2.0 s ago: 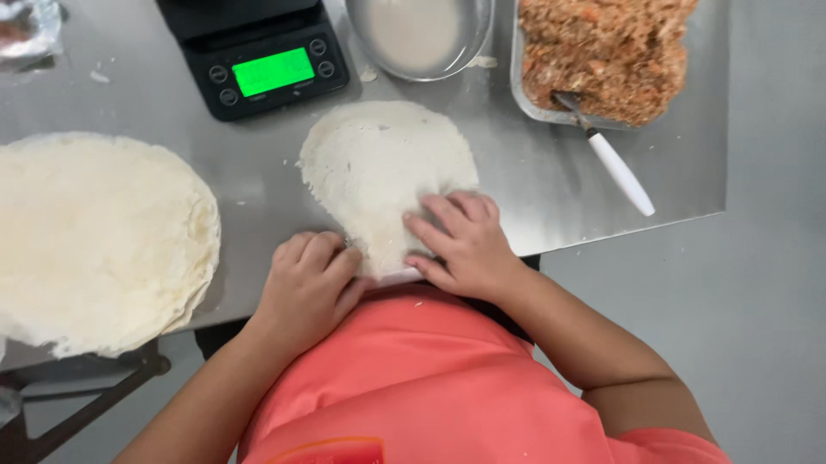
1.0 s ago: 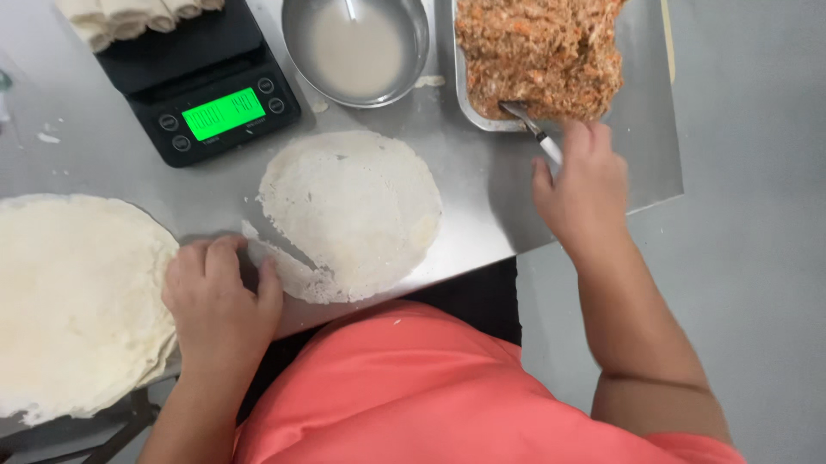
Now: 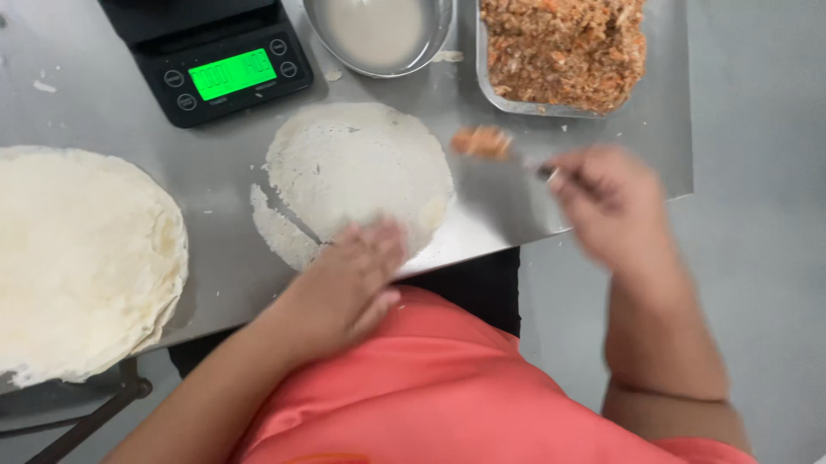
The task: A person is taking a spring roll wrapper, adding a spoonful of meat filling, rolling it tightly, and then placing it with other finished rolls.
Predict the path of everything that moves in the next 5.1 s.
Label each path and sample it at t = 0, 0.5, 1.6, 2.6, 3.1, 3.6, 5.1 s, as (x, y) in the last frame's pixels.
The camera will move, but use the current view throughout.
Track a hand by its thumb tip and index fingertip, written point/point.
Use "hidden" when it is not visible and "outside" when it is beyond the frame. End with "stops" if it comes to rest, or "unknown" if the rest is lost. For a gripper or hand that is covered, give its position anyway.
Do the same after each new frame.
thin spring roll wrapper: (359, 184) (359, 184) (349, 168) (356, 168) (366, 165) (354, 203) (347, 207)
white-handled fork: (547, 173) (437, 227) (573, 131) stops
left hand: (399, 305)/(410, 252) (380, 326)/(389, 299) (387, 233)/(382, 209) (344, 279)/(332, 277) (327, 258)/(339, 222) (330, 281)/(333, 261) (358, 278)/(360, 266)
right hand: (556, 184)/(545, 173) (448, 244)/(441, 227) (396, 209)/(393, 200) (420, 224)/(401, 202) (423, 226)/(404, 203) (404, 269)/(392, 247) (385, 288)/(351, 200)

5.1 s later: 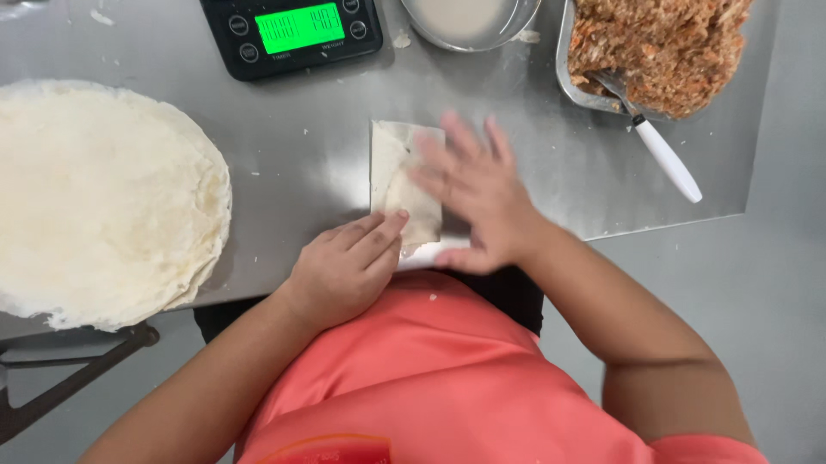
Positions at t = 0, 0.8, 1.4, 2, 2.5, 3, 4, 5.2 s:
thin spring roll wrapper: (405, 187) (405, 187) (402, 182) (405, 184) (405, 168) (409, 156) hidden hidden
stack of round wrappers: (101, 202) (101, 202) (101, 202) (101, 202) (101, 202) (101, 202) (101, 202) (81, 212)
left hand: (403, 262)/(404, 249) (401, 255)/(405, 242) (399, 245)/(401, 239) (406, 265)/(404, 236) (398, 230)/(400, 215) (393, 166)/(392, 166) (382, 181)/(360, 163) (225, 198)/(222, 212)
right hand: (435, 276)/(408, 180) (409, 294)/(372, 184) (429, 285)/(418, 169) (418, 281)/(414, 185) (423, 228)/(419, 207) (428, 157)/(434, 163) (381, 231)/(379, 217) (439, 208)/(432, 182)

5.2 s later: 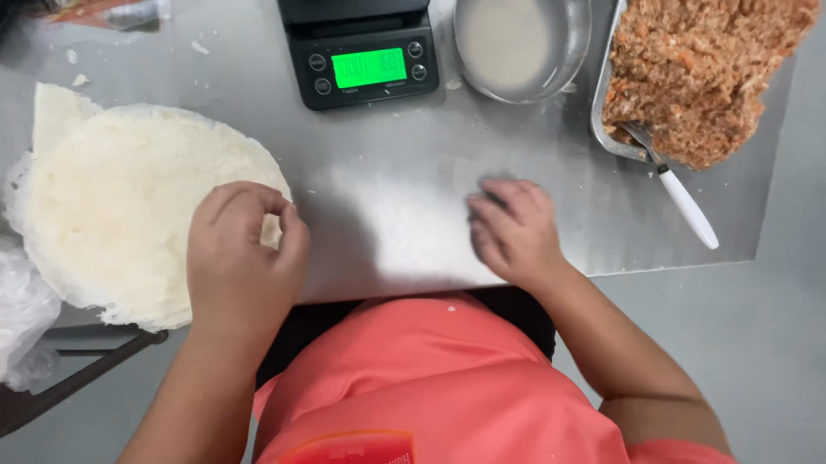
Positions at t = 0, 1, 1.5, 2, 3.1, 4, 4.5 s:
stack of round wrappers: (155, 215) (443, 205) (441, 213) (438, 176) (458, 219) (454, 219) (467, 218)
left hand: (286, 212)/(283, 225) (381, 259)/(354, 213) (408, 255)/(380, 209) (378, 259)/(377, 236) (400, 241)/(391, 230) (386, 233)/(378, 228) (407, 237)/(403, 228)
right hand: (474, 234)/(469, 210) (457, 261)/(444, 225) (433, 251)/(434, 239) (516, 254)/(486, 240) (440, 244)/(417, 219) (449, 237)/(434, 224) (444, 247)/(427, 229)

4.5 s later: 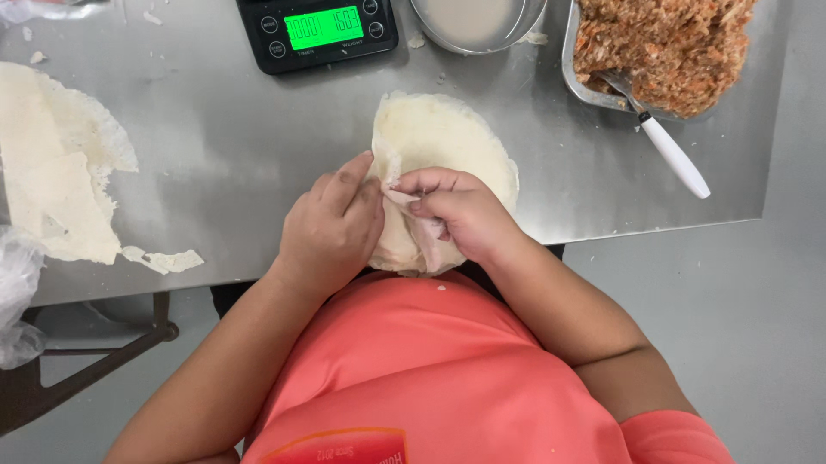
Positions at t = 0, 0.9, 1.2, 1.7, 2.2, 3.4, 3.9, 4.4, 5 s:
stack of round wrappers: (439, 180) (434, 181) (398, 143) (423, 186) (417, 170) (367, 170) (273, 174) (135, 176) (135, 176)
thin spring roll wrapper: hidden hidden hidden hidden hidden (449, 192) (414, 171) (402, 164) (444, 253)
left hand: (376, 202)/(372, 192) (367, 212)/(371, 210) (376, 219)/(308, 192) (363, 239)/(338, 182) (381, 203)/(373, 222) (299, 148)/(281, 186) (192, 177)/(193, 184) (388, 270)/(387, 218) (391, 249)/(400, 240)
right hand: (419, 214)/(401, 197) (396, 200)/(397, 199) (394, 221)/(398, 221) (439, 163)/(445, 163) (409, 187)/(420, 182) (473, 152)/(474, 131) (410, 210)/(397, 155) (436, 221)/(422, 184) (506, 254)/(496, 256)

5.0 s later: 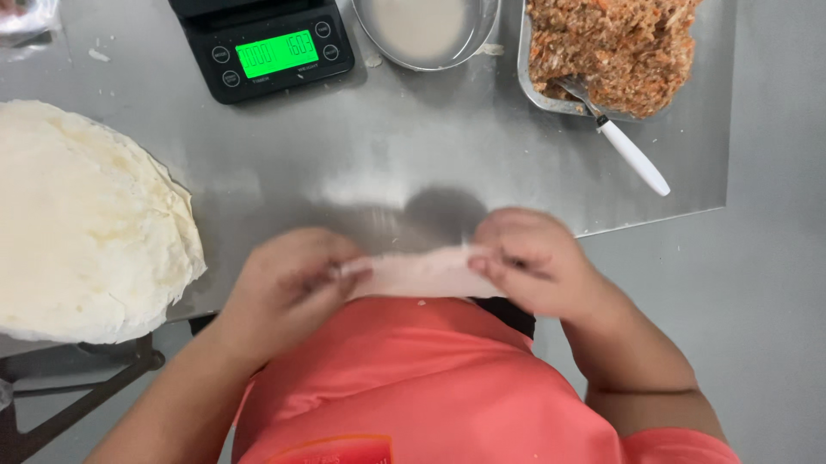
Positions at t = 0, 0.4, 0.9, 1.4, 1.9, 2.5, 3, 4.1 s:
white-handled fork: (610, 131) (609, 130) (599, 131) (638, 114) (458, 214) (620, 139) (598, 128) (598, 128)
thin spring roll wrapper: (413, 273) (364, 156) (367, 162) (367, 162) (367, 162) (363, 169) (358, 160) (361, 150)
left hand: (359, 274)/(367, 264) (404, 199)/(411, 167) (428, 255)/(437, 193) (432, 283)/(430, 203) (382, 317)/(398, 281) (370, 274)/(366, 267) (383, 282)/(385, 257) (329, 246)/(330, 215)
right hand: (473, 270)/(465, 271) (603, 153)/(627, 130) (607, 152)/(607, 145) (639, 133)/(640, 143) (472, 231)/(472, 224) (620, 158)/(627, 158) (390, 216)/(393, 220) (422, 220)/(403, 200)

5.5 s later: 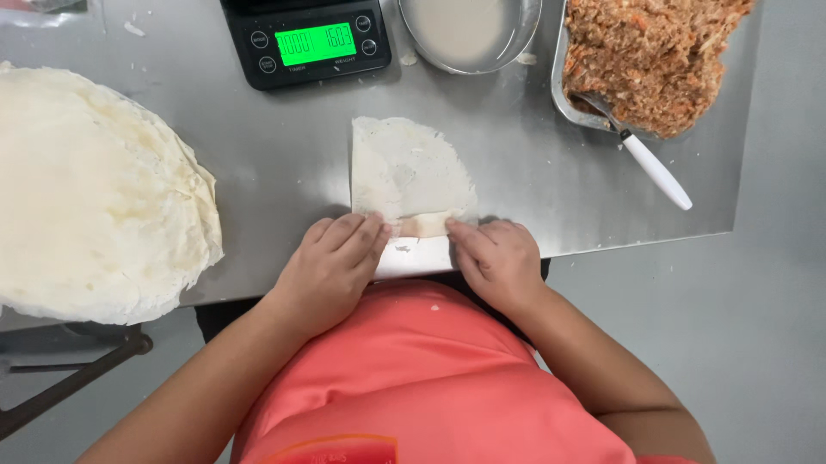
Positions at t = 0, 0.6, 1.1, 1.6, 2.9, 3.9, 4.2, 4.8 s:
thin spring roll wrapper: (409, 183) (383, 181) (379, 177) (380, 183) (382, 155) (383, 167) (391, 200) hidden
left hand: (381, 263)/(389, 236) (384, 262)/(392, 238) (378, 250)/(387, 236) (384, 257)/(388, 233) (382, 199)/(378, 184) (358, 179)/(362, 163) (383, 232)/(381, 197) (191, 256)/(195, 225)
right hand: (450, 250)/(444, 232) (398, 277)/(375, 191) (395, 258)/(395, 152) (386, 248)/(355, 136) (403, 208)/(401, 173) (402, 166)/(399, 147) (404, 216)/(388, 185) outside

